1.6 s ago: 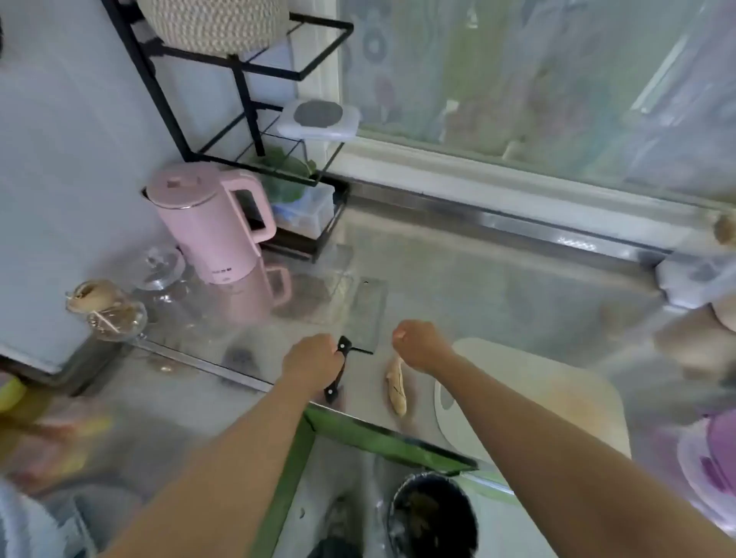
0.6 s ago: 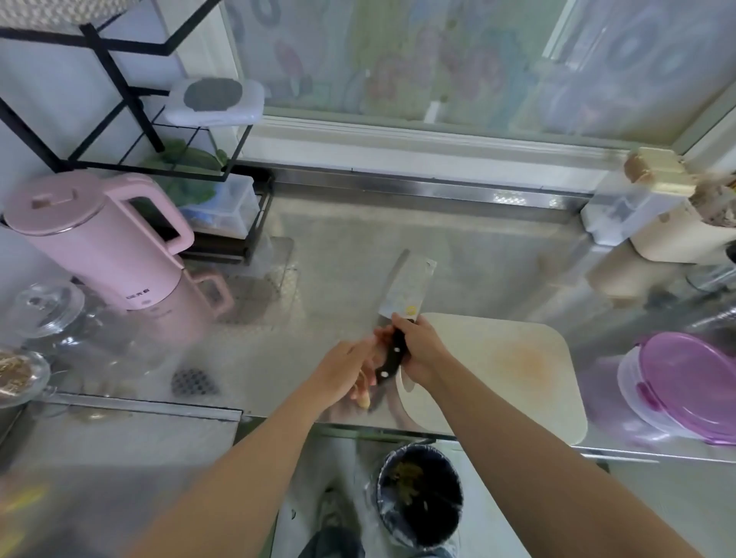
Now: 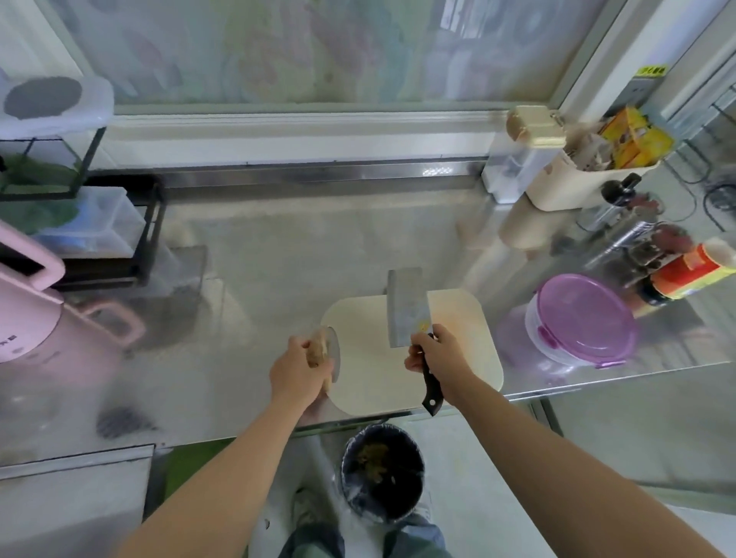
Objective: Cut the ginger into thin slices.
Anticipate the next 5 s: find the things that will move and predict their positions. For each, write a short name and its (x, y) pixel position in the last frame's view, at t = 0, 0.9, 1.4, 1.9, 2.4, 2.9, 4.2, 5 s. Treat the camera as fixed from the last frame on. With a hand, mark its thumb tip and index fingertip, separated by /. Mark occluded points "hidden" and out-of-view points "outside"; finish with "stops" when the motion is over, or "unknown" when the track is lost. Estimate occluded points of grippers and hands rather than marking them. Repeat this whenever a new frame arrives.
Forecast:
cleaver with black handle: (409, 318) (443, 324) (414, 347) (426, 335) (414, 317) (404, 314) (403, 317) (401, 307)
ginger root: (317, 349) (389, 359) (382, 368) (394, 357) stops
left hand: (329, 358)/(313, 346) (379, 367)/(391, 349) (377, 356)/(384, 339) (410, 357)/(409, 363) (412, 353)/(412, 359) (415, 357)/(408, 358) (413, 357)/(400, 358) (402, 340)/(392, 347)
right hand: (414, 341)/(414, 339) (463, 348)/(465, 343) (428, 379)/(441, 373) (442, 355)/(449, 355) (432, 337)/(436, 338) (424, 334)/(428, 334) (423, 341)/(425, 341) (423, 332)/(427, 331)

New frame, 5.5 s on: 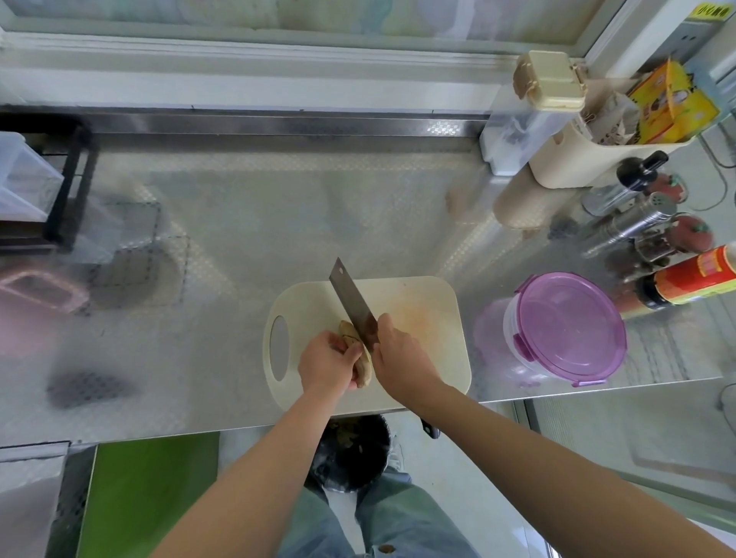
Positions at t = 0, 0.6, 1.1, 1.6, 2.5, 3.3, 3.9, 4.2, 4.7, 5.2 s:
cleaver with black handle: (357, 307) (380, 289) (375, 305) (371, 310) (369, 296) (364, 315) (354, 320) (348, 315) (343, 315) (330, 308)
ginger root: (359, 353) (355, 355) (358, 344) (363, 341) (345, 358) (340, 349) stops
left hand: (359, 343)/(348, 349) (356, 343)/(345, 351) (345, 349)/(349, 334) (358, 352)/(360, 342) (329, 340)/(330, 327) (345, 346)/(331, 339) (341, 345)/(336, 346) (341, 347)/(334, 350) (341, 344)/(334, 345) (343, 340)/(333, 343)
right hand: (376, 338)/(379, 338) (396, 317)/(399, 320) (400, 326)/(403, 324) (396, 333)/(400, 328) (388, 321)/(391, 323) (385, 339)/(386, 327) (378, 348)/(379, 327) (372, 349)/(374, 344) (376, 348)/(370, 337) (367, 343)/(361, 341)

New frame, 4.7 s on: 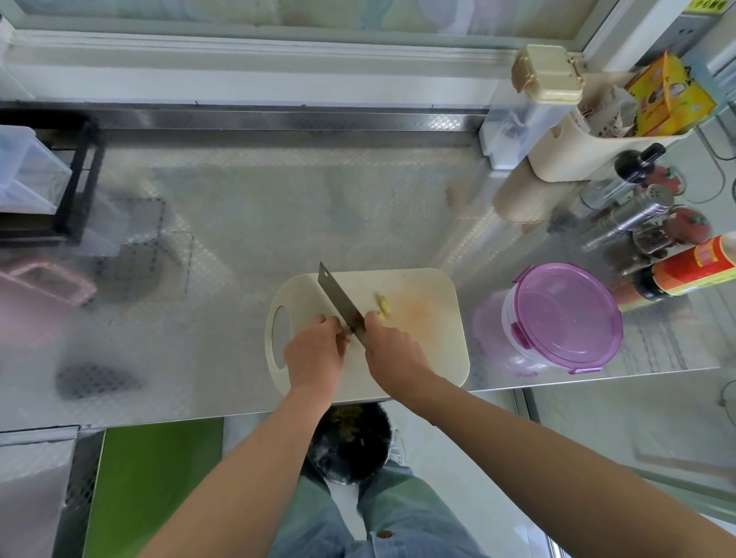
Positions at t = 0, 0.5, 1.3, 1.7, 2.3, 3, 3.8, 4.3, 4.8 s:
cleaver with black handle: (344, 304) (332, 297) (387, 298) (414, 301) (417, 311) (457, 316) (422, 317) (473, 308) (412, 307)
ginger root: (344, 335) (343, 336) (331, 333) (344, 335) (368, 328) (373, 335) stops
ginger slices: (383, 305) (383, 305) hidden hidden (438, 300) (451, 303) (466, 306) stops
left hand: (342, 333)/(336, 335) (344, 329)/(335, 332) (336, 331)/(322, 325) (338, 339)/(339, 324) (364, 336)/(366, 325) (376, 348)/(359, 327) (366, 346)/(359, 328) (357, 341)/(358, 329) (358, 342)/(361, 327)
right hand: (376, 336)/(370, 325) (367, 331)/(361, 329) (402, 324)/(407, 325) (429, 327)/(432, 331) (436, 336)/(437, 329) (468, 340)/(472, 347) (440, 341)/(443, 343) (479, 335)/(482, 338) (431, 332)/(434, 337)

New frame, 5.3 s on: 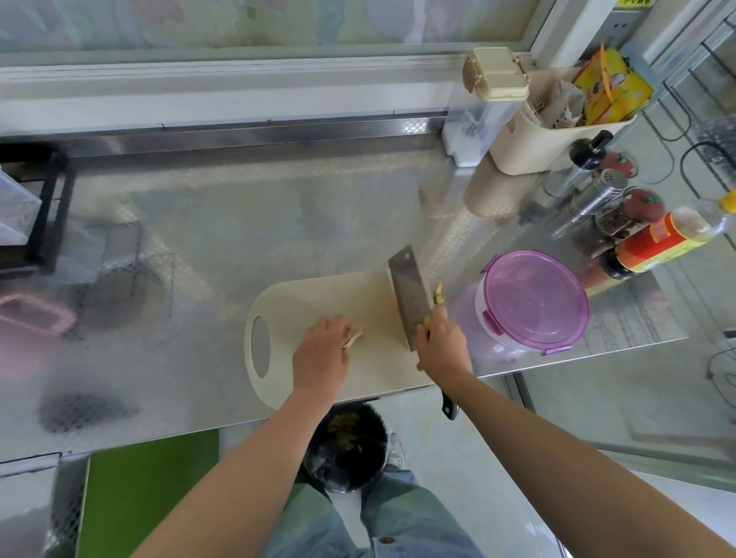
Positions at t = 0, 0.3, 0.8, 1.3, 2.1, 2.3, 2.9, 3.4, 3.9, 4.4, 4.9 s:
cleaver with black handle: (412, 299) (392, 300) (366, 301) (348, 296) (344, 304) (340, 300) (345, 308) (338, 290) (341, 298) stops
left hand: (339, 345)/(345, 326) (348, 342)/(348, 324) (340, 348)/(353, 336) (339, 351)/(348, 341) (338, 351)/(348, 340) (338, 349)/(352, 336) (339, 346)/(348, 341) stops
right hand: (422, 323)/(426, 326) (411, 321)/(415, 324) (385, 330)/(389, 325) (371, 324)/(377, 322) (376, 333)/(370, 326) (372, 333)/(363, 327) (376, 337)/(370, 332) (360, 320)/(362, 316) (364, 325)/(370, 324) (372, 331)/(373, 328) (372, 334)/(367, 329)

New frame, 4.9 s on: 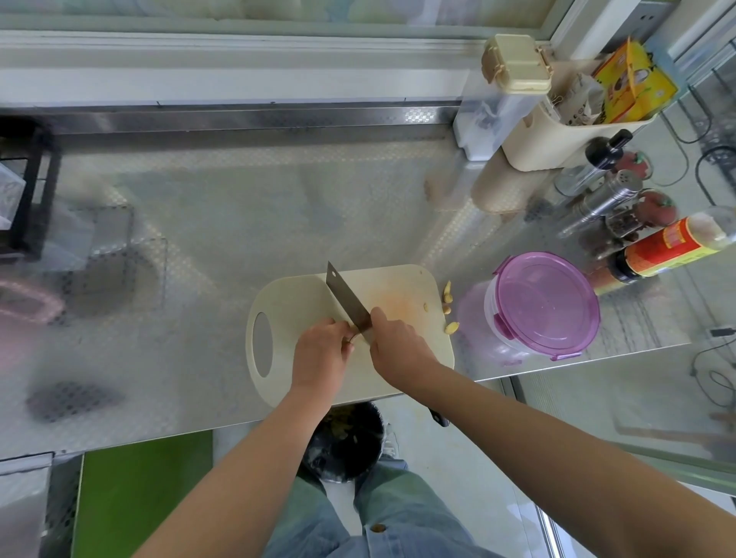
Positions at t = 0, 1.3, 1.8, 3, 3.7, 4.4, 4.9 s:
cleaver with black handle: (350, 300) (348, 299) (368, 287) (346, 298) (345, 297) (354, 287) (346, 301)
right hand: (381, 335)/(376, 330) (374, 338)/(370, 334) (387, 318)/(389, 313) (375, 333)/(372, 329) (374, 336)/(370, 332) (375, 320)/(378, 319) (376, 337)/(372, 332)

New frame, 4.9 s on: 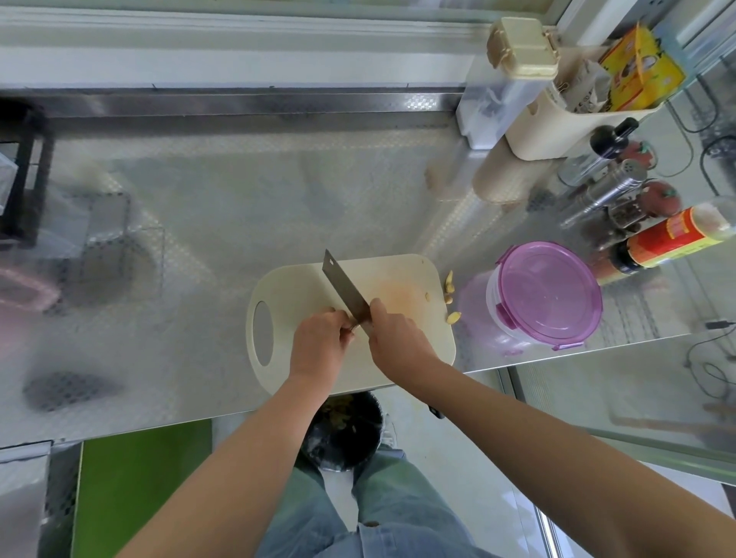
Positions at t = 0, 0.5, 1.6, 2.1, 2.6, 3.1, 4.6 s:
right hand: (378, 327)/(374, 321) (371, 322)/(364, 314) (374, 313)/(377, 312) (377, 326)/(378, 323) (369, 320)/(366, 315) (376, 329)/(366, 318) (382, 333)/(372, 314)

